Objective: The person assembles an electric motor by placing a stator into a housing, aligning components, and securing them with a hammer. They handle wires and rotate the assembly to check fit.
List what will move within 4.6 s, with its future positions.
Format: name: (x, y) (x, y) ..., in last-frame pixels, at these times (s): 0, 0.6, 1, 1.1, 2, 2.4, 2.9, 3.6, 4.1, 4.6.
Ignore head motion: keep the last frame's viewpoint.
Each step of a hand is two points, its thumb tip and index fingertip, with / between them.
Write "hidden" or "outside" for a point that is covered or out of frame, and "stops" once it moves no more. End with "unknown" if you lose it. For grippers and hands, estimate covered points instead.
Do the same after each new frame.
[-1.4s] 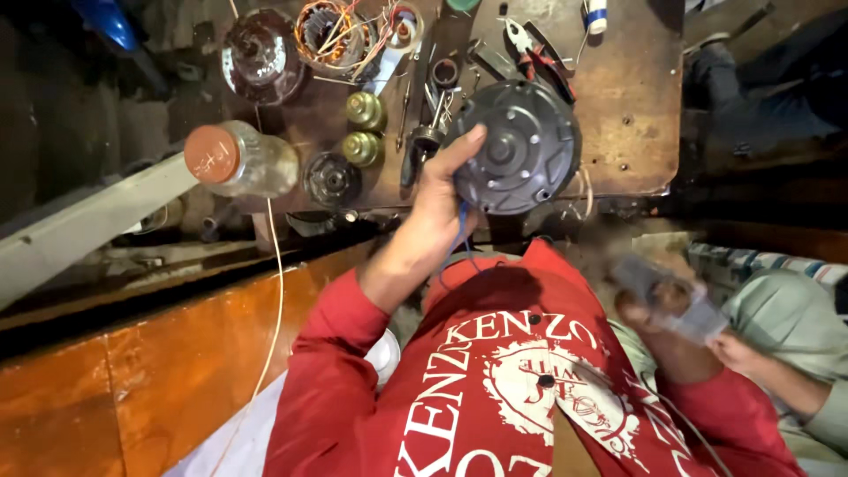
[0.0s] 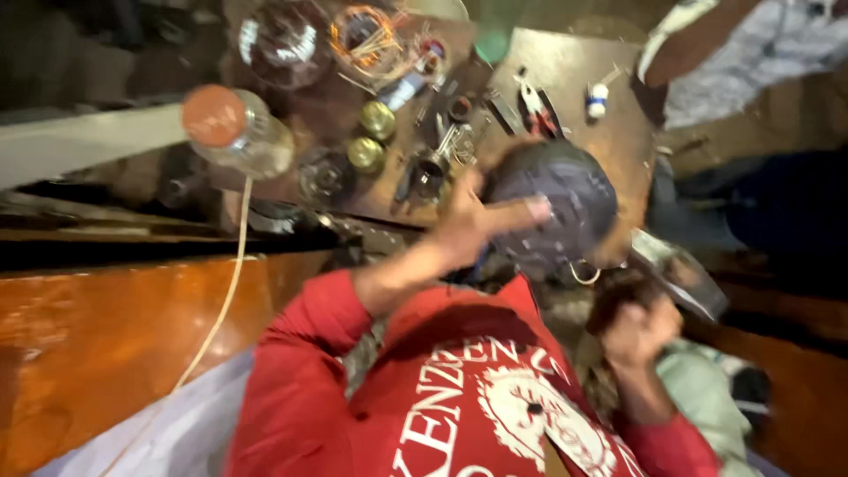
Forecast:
dark round motor housing with copper stator and wires: (550, 205) (581, 208) (571, 219) (569, 216) (541, 224) (544, 236) (593, 213) (819, 154) (817, 159) (847, 138)
steel-headed hammer with wooden handle: (676, 278) (664, 314) (665, 334) (639, 290) (667, 268) (667, 268) (667, 268) (667, 268) (667, 268) hidden
left hand: (545, 215)/(543, 142) (578, 255)/(578, 169) (548, 249)/(561, 153) (545, 238)/(557, 146) (516, 191)/(570, 225) (506, 203)/(551, 223) (512, 174)/(572, 177) (754, 21)/(816, 68) outside/(801, 57) (627, 116)/(764, 76)
right hand: (637, 305)/(632, 281) (617, 327)/(617, 295) (613, 315)/(616, 288) (608, 297)/(609, 278) (603, 267)/(621, 164) (593, 256)/(584, 181) (619, 265)/(662, 170) (829, 263)/outside (677, 254)/outside (654, 222)/outside

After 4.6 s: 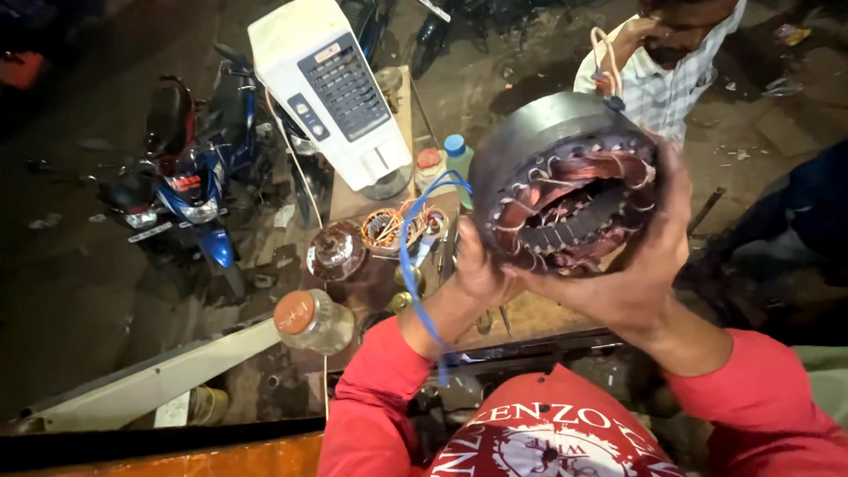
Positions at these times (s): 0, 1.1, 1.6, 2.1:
dark round motor housing with copper stator and wires: (566, 186) (600, 169) (625, 167) (638, 162)
left hand: (459, 224)/(547, 174) (476, 212)/(551, 181) (501, 206)/(573, 183) (504, 178)/(527, 213)
right hand: (518, 268)/(681, 149) (525, 269)/(710, 186) (540, 274)/(730, 220) (548, 253)/(753, 200)

